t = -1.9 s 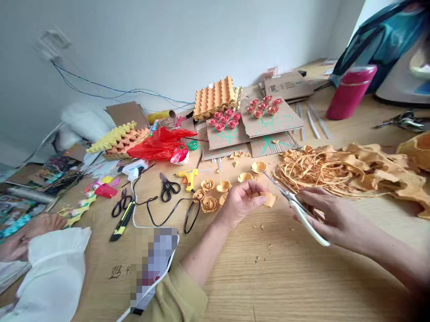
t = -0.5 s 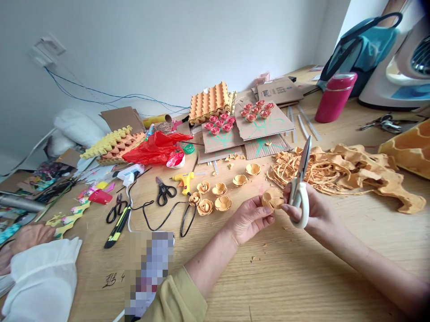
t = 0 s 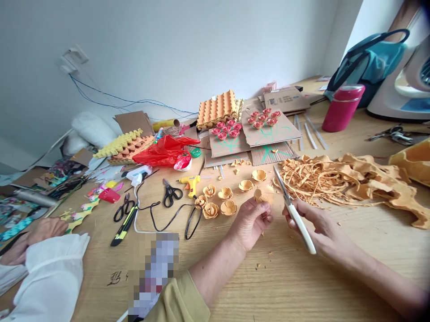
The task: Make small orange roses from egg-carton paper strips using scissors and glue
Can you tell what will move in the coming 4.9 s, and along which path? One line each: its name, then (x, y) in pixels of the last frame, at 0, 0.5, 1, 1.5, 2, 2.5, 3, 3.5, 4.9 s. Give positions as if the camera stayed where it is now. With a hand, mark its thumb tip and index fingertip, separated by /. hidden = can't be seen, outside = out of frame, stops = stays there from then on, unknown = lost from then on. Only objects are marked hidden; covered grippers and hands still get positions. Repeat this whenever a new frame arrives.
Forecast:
white-handled scissors: (291, 207) (283, 216) (284, 216) (284, 216) (285, 216) (285, 216) (286, 213) (310, 193) (294, 206)
orange egg-carton cup piece: (264, 195) (258, 194) (261, 196) (261, 196) (259, 194) (258, 191) (259, 192) (277, 207) (273, 207)
left hand: (271, 204)/(264, 204) (266, 200)/(258, 204) (270, 203)/(265, 208) (271, 203)/(265, 208) (268, 200)/(262, 204) (266, 199)/(260, 203) (265, 200)/(261, 201) (285, 217)/(284, 208) (274, 204)/(271, 199)
right hand: (284, 222)/(290, 225) (278, 227)/(287, 235) (281, 226)/(287, 236) (282, 227)/(289, 237) (283, 228)/(286, 236) (284, 228)/(287, 236) (283, 224)/(288, 231) (287, 217)/(291, 206) (293, 218)/(296, 228)

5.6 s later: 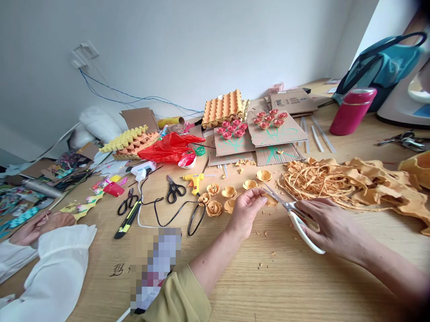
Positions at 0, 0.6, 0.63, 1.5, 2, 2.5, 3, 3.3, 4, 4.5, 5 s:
white-handled scissors: (293, 210) (292, 209) (292, 210) (294, 214) (295, 215) (295, 217) (296, 209) (305, 196) stops
orange egg-carton cup piece: (270, 199) (276, 204) (276, 204) (277, 204) (274, 206) (273, 206) (273, 205) (274, 211) (281, 209) (279, 207) (274, 203)
left hand: (270, 198)/(267, 194) (277, 202)/(275, 200) (277, 202)/(275, 200) (278, 203)/(278, 201) (276, 204)/(279, 204) (276, 204)/(276, 203) (274, 204)/(267, 195) (281, 211)/(273, 200) (291, 224)/(283, 196) (291, 216)/(277, 194) (286, 211)/(274, 193)
right hand: (292, 221)/(297, 222) (292, 225)/(294, 215) (292, 225)/(294, 215) (295, 228)/(299, 224) (296, 230)/(302, 226) (297, 231)/(304, 230) (295, 219)/(304, 225) (294, 217)/(296, 213) (293, 210)/(294, 202) (289, 217)/(293, 205) (291, 215)/(292, 205)

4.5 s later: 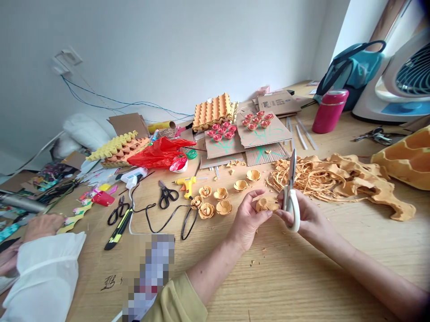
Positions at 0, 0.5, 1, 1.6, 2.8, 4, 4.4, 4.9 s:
white-handled scissors: (291, 191) (292, 191) (276, 213) (276, 213) (278, 213) (295, 191) (298, 188) (285, 208)
orange egg-carton cup piece: (267, 205) (262, 202) (251, 192) (253, 195) (255, 197) (263, 201) (267, 206) (252, 194)
left hand: (277, 213)/(265, 193) (272, 208)/(262, 192) (259, 198)/(248, 184) (263, 201)/(252, 187) (266, 202)/(254, 187) (273, 207)/(259, 195) (270, 207)/(258, 198) (249, 194)/(244, 185)
right hand: (275, 214)/(279, 202) (277, 212)/(279, 202) (271, 223)/(271, 223) (272, 223)/(273, 229) (276, 225)/(278, 229) (276, 211)/(279, 201) (279, 206)/(284, 201) (283, 218)/(285, 215)

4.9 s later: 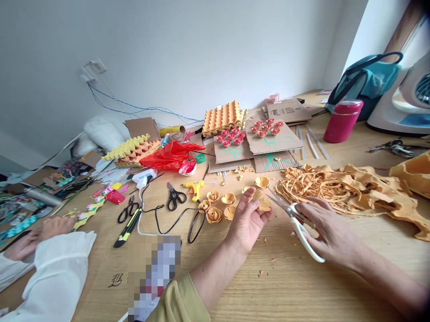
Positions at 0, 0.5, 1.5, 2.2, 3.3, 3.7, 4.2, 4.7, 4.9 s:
white-handled scissors: (296, 217) (292, 218) (293, 219) (296, 215) (288, 222) (288, 223) (290, 224) stops
orange egg-carton cup piece: (262, 201) (266, 204) (267, 205) (267, 205) (269, 210) (270, 209) stops
left hand: (260, 201)/(253, 191) (265, 203)/(257, 193) (265, 204)/(257, 192) (269, 205)/(260, 195) (273, 205)/(269, 202) (275, 208)/(270, 204) (278, 209)/(274, 207) stops
right hand: (293, 227)/(296, 224) (291, 230)/(296, 225) (297, 230)/(302, 232) (291, 222)/(298, 229) (283, 230)/(293, 241) (283, 234)/(291, 241) (286, 234)/(289, 240) (287, 233)/(292, 241) (288, 235)/(293, 242)

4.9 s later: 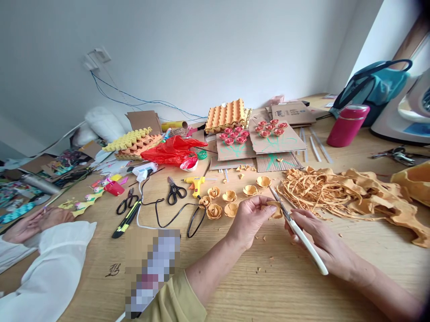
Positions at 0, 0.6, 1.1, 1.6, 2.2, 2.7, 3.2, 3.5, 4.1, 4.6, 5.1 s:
white-handled scissors: (292, 224) (293, 226) (292, 225) (301, 206) (306, 201) (303, 200) (315, 201) (295, 212) (292, 219) stops
orange egg-carton cup piece: (275, 209) (273, 211) (270, 211) (268, 210) (277, 220) (278, 221) (282, 211) (263, 193) (263, 195) (266, 198) (269, 202)
left hand: (280, 208)/(278, 206) (281, 211)/(277, 209) (277, 209)/(274, 207) (279, 214)/(278, 206) (291, 236)/(285, 199) (292, 239)/(289, 202) (292, 223)/(280, 201) (273, 204)/(261, 183) (275, 204)/(261, 184) (277, 208)/(265, 187) (282, 211)/(268, 191)
right hand: (289, 234)/(293, 241) (289, 236)/(296, 244) (290, 237)/(295, 244) (291, 225)/(290, 220) (291, 220)/(291, 209) (290, 218)/(289, 211) (292, 219)/(297, 210) (297, 216)/(288, 230) (289, 229)/(289, 238) (286, 231)/(285, 238) (286, 232)/(282, 237)

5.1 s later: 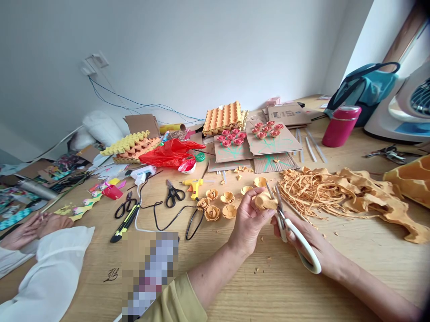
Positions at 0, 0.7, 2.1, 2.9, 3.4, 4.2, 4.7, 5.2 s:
white-handled scissors: (285, 221) (286, 222) (289, 221) (309, 200) (304, 217) (379, 244) stops
orange egg-carton cup piece: (265, 203) (265, 203) (258, 194) (274, 204) (250, 187) (242, 183) (236, 179) (236, 181)
thin wooden stick: hidden hidden hidden hidden (288, 206) (300, 214) (298, 251) (300, 243)
left hand: (277, 211)/(264, 191) (278, 212)/(264, 192) (269, 204)/(259, 184) (274, 207)/(270, 191) (255, 191)/(245, 183) (243, 184)/(237, 179) (238, 179)/(234, 178) (236, 180)/(233, 177)
right hand: (282, 232)/(279, 237) (283, 233)/(283, 239) (284, 230)/(287, 237) (291, 217)/(291, 211) (304, 226)/(324, 237) (326, 236)/(334, 244) (331, 283)/(339, 294) (328, 275)/(337, 291)

